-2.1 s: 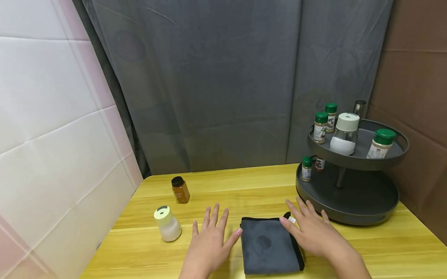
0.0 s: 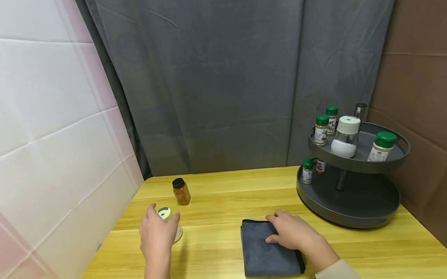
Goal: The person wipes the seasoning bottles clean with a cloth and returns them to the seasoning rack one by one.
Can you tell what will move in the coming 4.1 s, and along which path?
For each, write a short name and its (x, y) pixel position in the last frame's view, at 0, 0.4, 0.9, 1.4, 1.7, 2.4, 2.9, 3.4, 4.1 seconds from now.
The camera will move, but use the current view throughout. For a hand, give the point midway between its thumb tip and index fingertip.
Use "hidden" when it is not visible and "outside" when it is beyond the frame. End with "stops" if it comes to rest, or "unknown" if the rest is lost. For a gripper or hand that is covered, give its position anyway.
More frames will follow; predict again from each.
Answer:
glass salt shaker with pale yellow lid: (169, 223) (169, 223) (169, 224) (169, 223) (175, 221) (209, 213) (226, 214) (242, 217) (244, 219)
dark gray folded cloth: (271, 248) (271, 248) (270, 250) (272, 251) (271, 249) (270, 219) (273, 205) (264, 197) (256, 205)
left hand: (157, 208) (158, 214) (156, 218) (156, 218) (163, 214) (200, 199) (221, 204) (240, 213) (240, 213)
right hand: (256, 229) (256, 230) (259, 236) (264, 244) (261, 238) (267, 205) (270, 194) (258, 196) (246, 207)

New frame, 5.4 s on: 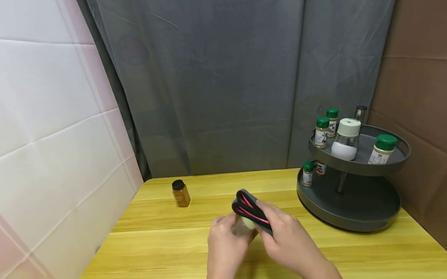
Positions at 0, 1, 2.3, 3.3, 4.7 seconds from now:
glass salt shaker with pale yellow lid: (244, 226) (245, 227) (238, 229) (250, 226) (252, 219)
dark gray folded cloth: (252, 210) (251, 209) (253, 212) (269, 203) (272, 218)
left hand: (242, 218) (245, 221) (245, 220) (241, 209) (242, 204)
right hand: (244, 212) (246, 213) (246, 215) (260, 197) (253, 218)

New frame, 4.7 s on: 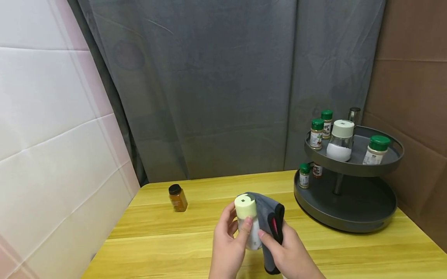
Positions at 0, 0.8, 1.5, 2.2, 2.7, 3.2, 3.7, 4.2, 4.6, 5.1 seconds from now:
glass salt shaker with pale yellow lid: (248, 222) (247, 221) (252, 223) (252, 224) (248, 217) (248, 222) (248, 220) (240, 216) (249, 221) (248, 218)
dark gray folded cloth: (269, 221) (267, 224) (268, 218) (268, 219) (265, 223) (262, 217) (264, 221) (257, 225) (262, 213) (264, 223)
left hand: (238, 207) (236, 206) (241, 209) (243, 209) (236, 202) (238, 207) (237, 205) (228, 203) (239, 206) (237, 205)
right hand: (250, 221) (248, 223) (252, 220) (252, 216) (248, 222) (249, 212) (249, 218) (246, 220) (250, 211) (251, 220)

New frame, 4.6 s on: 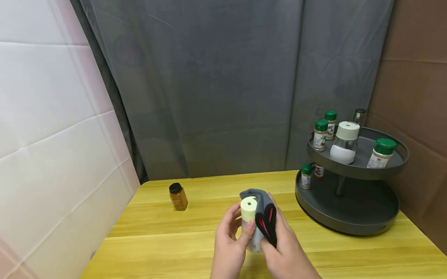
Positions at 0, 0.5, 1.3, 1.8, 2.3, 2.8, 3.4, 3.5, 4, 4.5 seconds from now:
dark gray folded cloth: (265, 215) (266, 225) (271, 219) (266, 220) (266, 217) (266, 217) (271, 218) (269, 216) (270, 220) (268, 224)
right hand: (252, 213) (253, 222) (258, 217) (253, 220) (252, 218) (253, 214) (255, 221) (253, 219) (254, 223) (252, 225)

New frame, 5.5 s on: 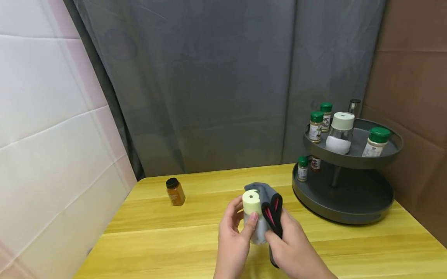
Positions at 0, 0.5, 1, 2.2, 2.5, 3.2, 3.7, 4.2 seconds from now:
glass salt shaker with pale yellow lid: (254, 217) (251, 218) (256, 220) (251, 219) (247, 213) (245, 213) (248, 213) (251, 216)
dark gray folded cloth: (270, 211) (266, 209) (272, 213) (266, 210) (262, 214) (261, 217) (263, 215) (264, 210)

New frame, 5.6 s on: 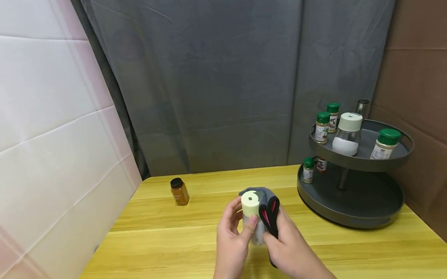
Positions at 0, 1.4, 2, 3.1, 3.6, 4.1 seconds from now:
glass salt shaker with pale yellow lid: (253, 218) (247, 211) (251, 215) (250, 214) (252, 214) (253, 217)
dark gray folded cloth: (268, 212) (268, 218) (278, 215) (270, 220) (271, 220) (271, 212)
left hand: (243, 204) (228, 192) (239, 200) (243, 201) (242, 200) (245, 204)
right hand: (252, 211) (253, 217) (271, 206) (251, 211) (251, 205) (251, 204)

